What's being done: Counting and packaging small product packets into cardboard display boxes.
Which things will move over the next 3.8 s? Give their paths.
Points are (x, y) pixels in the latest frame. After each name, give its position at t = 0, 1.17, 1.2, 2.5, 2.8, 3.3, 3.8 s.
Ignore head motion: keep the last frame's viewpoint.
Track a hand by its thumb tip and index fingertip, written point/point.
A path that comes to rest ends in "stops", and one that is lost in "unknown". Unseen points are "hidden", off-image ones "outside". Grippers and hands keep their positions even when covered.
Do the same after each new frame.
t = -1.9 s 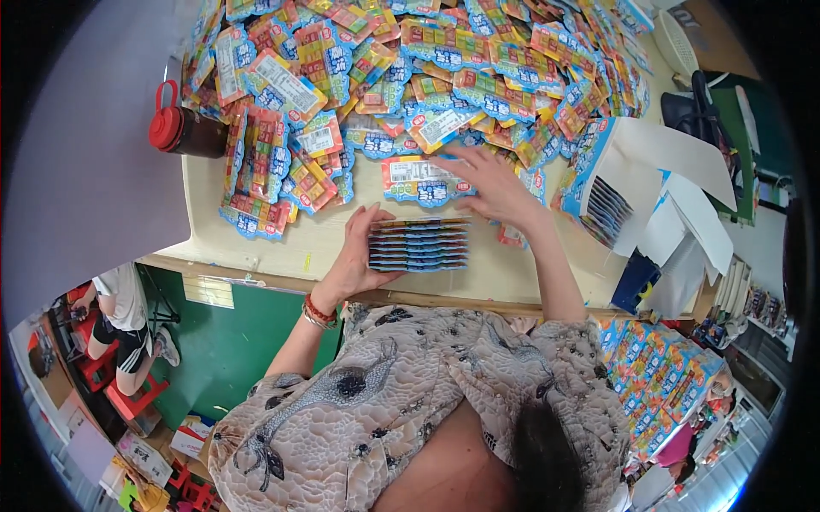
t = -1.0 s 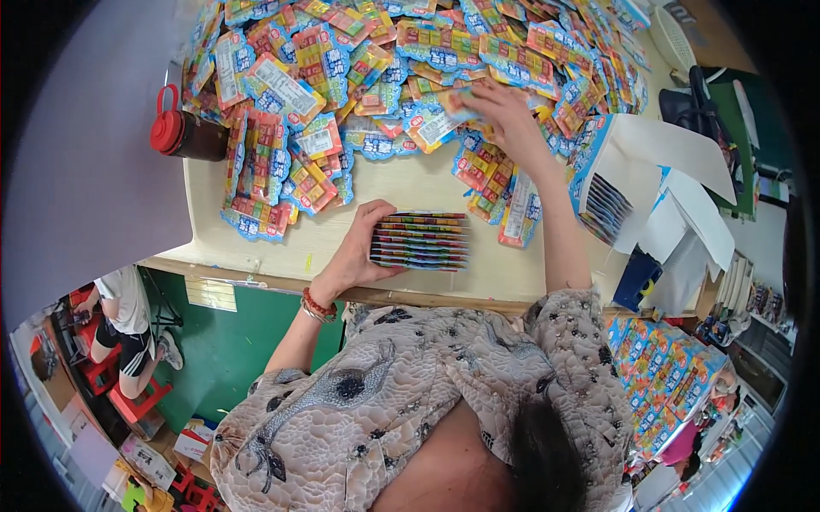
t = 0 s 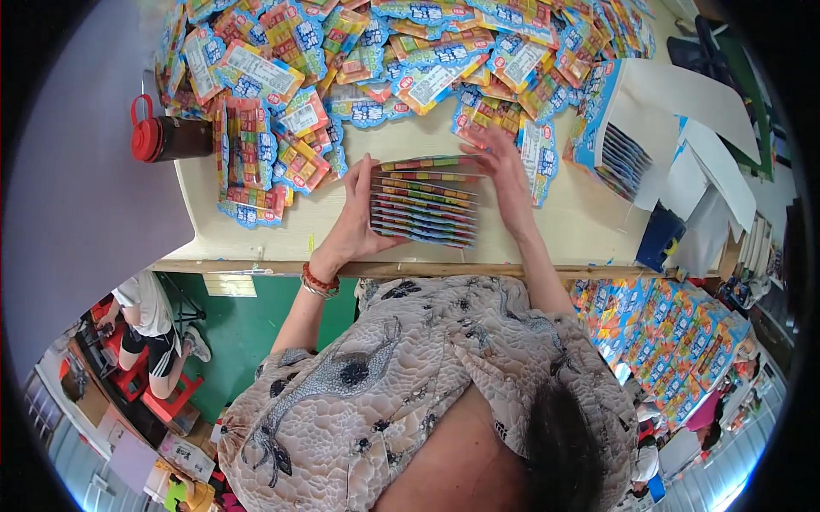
stack of colorful packets: (424, 209) (421, 198) (421, 198) (421, 195) (417, 197) (408, 199) (450, 202)
right hand: (484, 161)/(490, 119) (479, 199)/(467, 148) (479, 199)/(467, 148) (471, 183)/(471, 151) (469, 192)/(468, 155) (447, 238)/(428, 160) (487, 229)/(482, 174)

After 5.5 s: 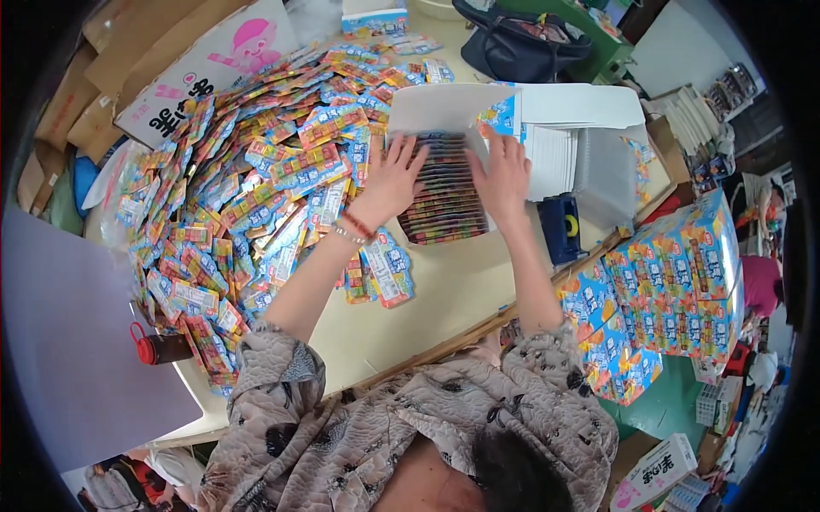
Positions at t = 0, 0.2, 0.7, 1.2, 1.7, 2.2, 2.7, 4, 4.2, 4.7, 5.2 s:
white and blue cardboard display box: (439, 183) (441, 186) (462, 255) (467, 265) (470, 270) (470, 260) (465, 261) (456, 256) (453, 249) (447, 243) (433, 246)
left hand: (417, 186)/(416, 147) (406, 187)/(383, 148) (420, 244)/(432, 203) (407, 265)/(416, 233) (432, 287)/(436, 250) (419, 295)/(425, 262) (419, 284)/(423, 257) (477, 323)/(481, 294) (487, 307)/(488, 276) (461, 312)/(478, 267) (494, 247)/(487, 238)
right hand: (460, 161)/(480, 130) (489, 178)/(498, 161) (511, 264)/(524, 247) (462, 202)/(455, 195) (445, 227)/(438, 216) (458, 190)/(457, 177) (517, 289)/(517, 276) (501, 249)/(523, 232) (502, 214)/(507, 205) (522, 225)/(519, 211) (504, 231)/(503, 226)

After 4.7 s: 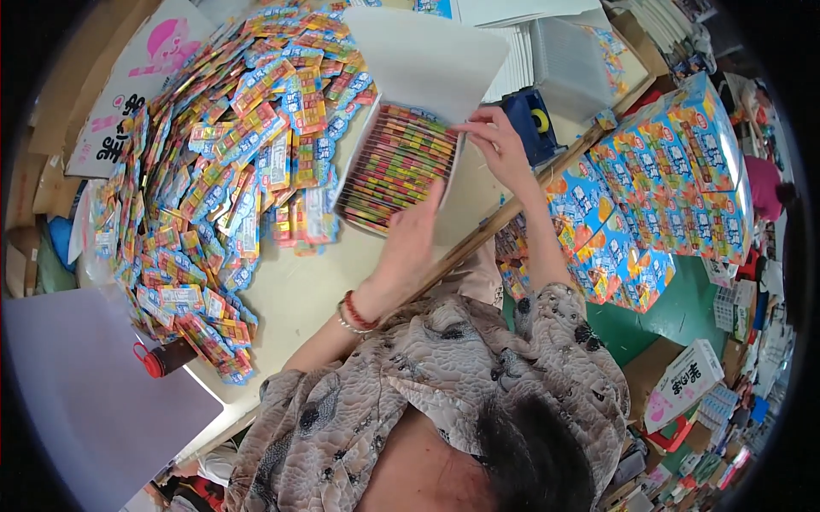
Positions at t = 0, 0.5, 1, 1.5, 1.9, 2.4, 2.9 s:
left hand: (433, 235)/(436, 182) (453, 158)/(445, 151) (451, 164)/(449, 160) (456, 175)/(458, 154) (467, 168)/(463, 163) (452, 202)/(454, 163) (448, 204)/(453, 165)
right hand: (478, 128)/(470, 114) (462, 139)/(460, 134) (457, 142)/(465, 150) (468, 145)/(472, 157) (470, 152)/(477, 161) (465, 159)/(475, 155) (467, 157)/(474, 173)

